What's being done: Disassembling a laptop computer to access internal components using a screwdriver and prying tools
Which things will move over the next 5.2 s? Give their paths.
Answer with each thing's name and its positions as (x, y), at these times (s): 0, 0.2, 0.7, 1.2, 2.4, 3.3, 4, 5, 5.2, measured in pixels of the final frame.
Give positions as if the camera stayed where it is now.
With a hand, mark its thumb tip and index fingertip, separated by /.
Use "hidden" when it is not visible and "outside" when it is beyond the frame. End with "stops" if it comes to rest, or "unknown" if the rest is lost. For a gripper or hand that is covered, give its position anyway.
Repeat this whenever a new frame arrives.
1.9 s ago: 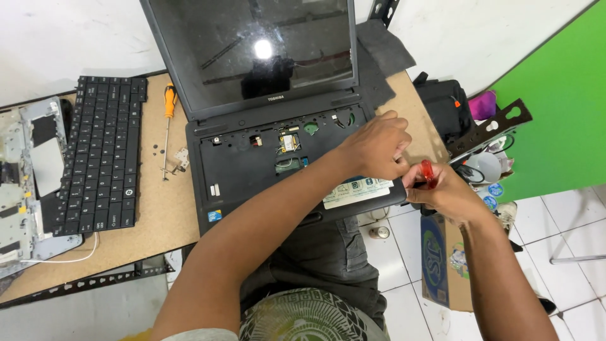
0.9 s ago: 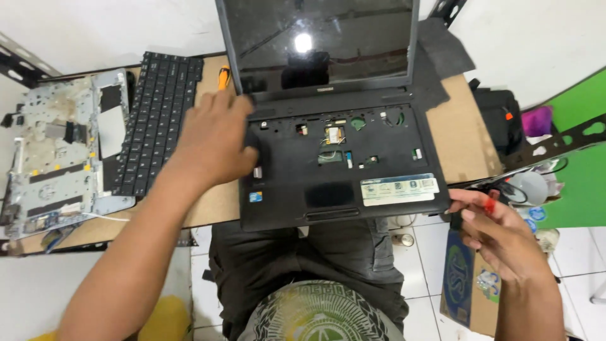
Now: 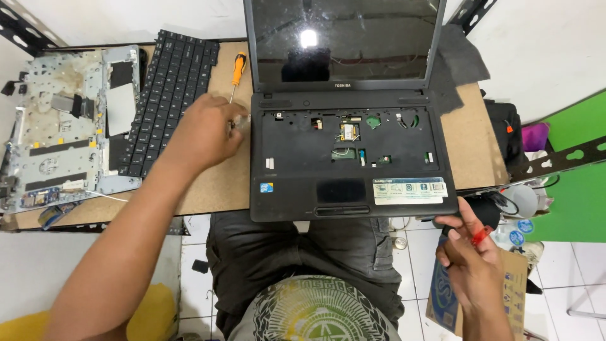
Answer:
black Toshiba laptop: (346, 112) (346, 112) (345, 113) (344, 111) (345, 111) (343, 113) (344, 122) (381, 149) (379, 126)
small red-handled screwdriver: (480, 237) (476, 239) (470, 239) (464, 233) (475, 231) (452, 217) (481, 238) (556, 182) (557, 141)
metal hinge bracket: (239, 124) (238, 130) (239, 133) (223, 127) (230, 128) (231, 135) stops
left hand: (242, 130)/(247, 113) (236, 139)/(242, 131) (244, 138)/(246, 116) (227, 122)/(223, 124) (243, 131)/(223, 126) (235, 209)/(274, 174) (244, 208)/(262, 192) (237, 167)/(233, 124) (234, 112)/(213, 62)
right hand: (452, 232)/(458, 199) (450, 234)/(459, 199) (444, 234)/(459, 199) (437, 231)/(458, 195) (445, 226)/(459, 196) (437, 200)/(442, 180) (460, 214)/(467, 193) (546, 169)/(564, 133) (542, 116)/(576, 71)

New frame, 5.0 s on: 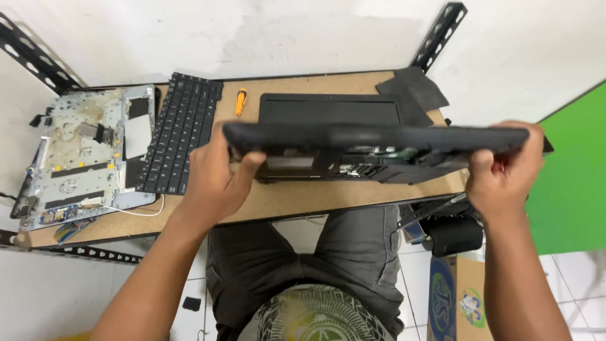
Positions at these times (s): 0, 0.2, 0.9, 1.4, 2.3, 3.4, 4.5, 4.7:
black Toshiba laptop: (365, 147) (361, 128) (348, 111) (359, 114) (345, 115) (349, 113) (337, 138) (335, 143)
small red-handled screwdriver: (496, 168) (489, 135) (506, 106) (514, 69) (513, 55) (470, 97) (385, 120) (378, 119)
left hand: (257, 158)/(248, 134) (256, 117)/(237, 86) (258, 86)/(229, 46) (315, 83)/(297, 48) (444, 81)/(437, 62) (423, 71)/(397, 88) (360, 207)/(351, 131) (342, 206)/(339, 144)
right hand: (484, 155)/(497, 134) (473, 116)/(494, 89) (446, 84)/(483, 65) (449, 83)/(489, 67) (450, 88)/(484, 76) (426, 111)/(426, 130) (346, 131)/(355, 130) (343, 126)/(348, 127)

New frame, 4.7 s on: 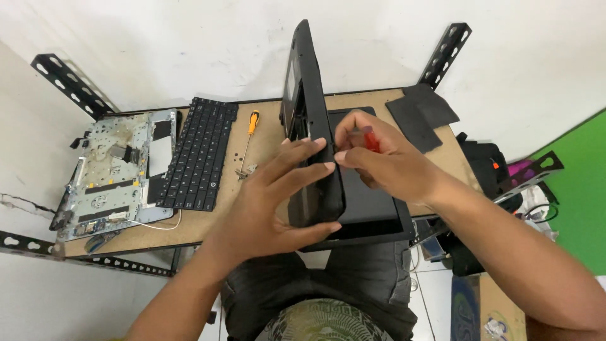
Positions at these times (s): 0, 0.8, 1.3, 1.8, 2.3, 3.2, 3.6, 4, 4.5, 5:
black Toshiba laptop: (329, 166) (316, 160) (316, 159) (318, 151) (312, 153) (308, 155) (306, 156) (307, 164) (306, 170) (307, 174)
small red-handled screwdriver: (371, 142) (340, 126) (337, 142) (342, 144) (330, 153) (312, 212) (314, 210) (306, 216) (281, 229) (272, 230)
left hand: (337, 226)/(332, 168) (308, 205)/(292, 172) (302, 201)/(316, 179) (321, 209)/(314, 180) (301, 205)/(293, 173) (289, 206)/(283, 173) (282, 213)/(266, 163) (273, 231)/(261, 185) (265, 232)/(263, 185) (265, 231)/(264, 181)
right hand: (338, 150)/(343, 150) (326, 142)/(329, 149) (316, 139)/(316, 145) (323, 138)/(323, 143) (299, 140)/(304, 140) (279, 214)/(294, 204) (280, 216)/(290, 201) (271, 219)/(282, 190) (267, 227)/(282, 193) (265, 232)/(282, 188)

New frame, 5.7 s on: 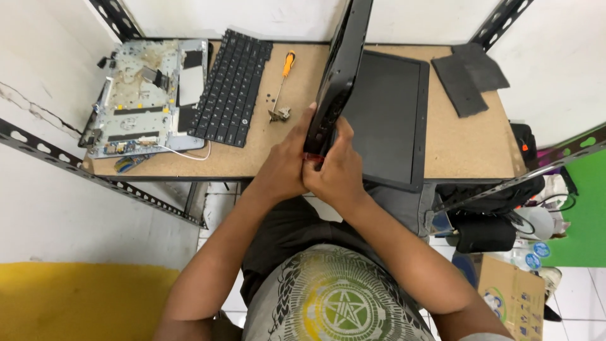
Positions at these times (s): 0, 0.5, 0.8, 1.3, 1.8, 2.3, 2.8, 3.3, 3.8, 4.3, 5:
black Toshiba laptop: (360, 99) (364, 98) (366, 97) (363, 97) (368, 104) (370, 104) (367, 96) (390, 83) (380, 85) (379, 88) (394, 67)
small red-handled screwdriver: (314, 158) (319, 157) (320, 157) (320, 162) (319, 156) (317, 160) (321, 161) (359, 157) (407, 104) (404, 104) (428, 37)
left hand: (323, 163)/(314, 101) (329, 162)/(313, 103) (328, 163)/(312, 106) (323, 162)/(314, 105) (319, 157)/(308, 111) (322, 158)/(311, 113) (316, 162)/(310, 108) (334, 116)/(340, 72) (369, 82)/(373, 50) (373, 83)/(380, 69) (380, 60)/(383, 53)
right hand: (312, 159)/(333, 116) (318, 158)/(337, 115) (317, 156)/(338, 117) (317, 156)/(335, 117) (320, 154)/(358, 116) (314, 157)/(330, 119) (318, 157)/(329, 125) (348, 145)/(350, 118) (377, 75)/(378, 54) (393, 64)/(386, 65) (389, 17)/(395, 28)

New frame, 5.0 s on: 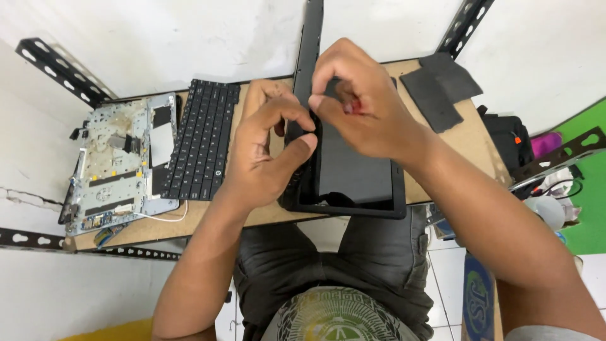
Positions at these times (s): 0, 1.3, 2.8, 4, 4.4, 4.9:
black Toshiba laptop: (327, 137) (321, 141) (319, 156) (309, 157) (313, 161) (314, 155)
small red-handled screwdriver: (352, 106) outside (333, 19) outside outside (352, 57)
left hand: (310, 133)/(310, 128) (300, 173)/(301, 156) (276, 214)/(285, 145) (243, 196)/(263, 147) (242, 208)/(263, 153) (211, 232)/(231, 146)
right hand: (309, 93)/(319, 101) (327, 3)/outside (316, 31)/outside (312, 16)/outside (317, 11)/outside (359, 79)/(348, 79)

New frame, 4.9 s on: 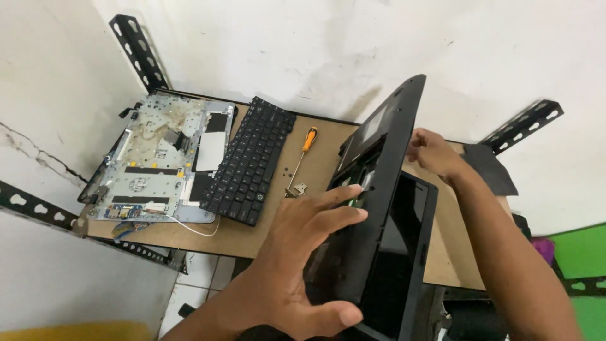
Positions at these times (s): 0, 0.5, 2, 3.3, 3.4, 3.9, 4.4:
black Toshiba laptop: (379, 218) (377, 212) (374, 222) (372, 220) (370, 217) (378, 202) (377, 200)
small red-handled screwdriver: (425, 134) (410, 160) (426, 172) stops
metal hinge bracket: (297, 190) (301, 192) (455, 79) (446, 91) (442, 90) stops
left hand: (356, 313)/(365, 214) (294, 199)/(297, 192) (419, 123)/(416, 113) (422, 128)/(409, 113) (424, 128)/(412, 112) (418, 128)/(407, 111) (418, 128)/(408, 111)
right hand: (421, 152)/(412, 150) (404, 166)/(402, 161) (437, 92)/(445, 85) (428, 103)/(431, 93) (425, 104)/(427, 93) (423, 106)/(427, 94) (423, 108)/(430, 98)

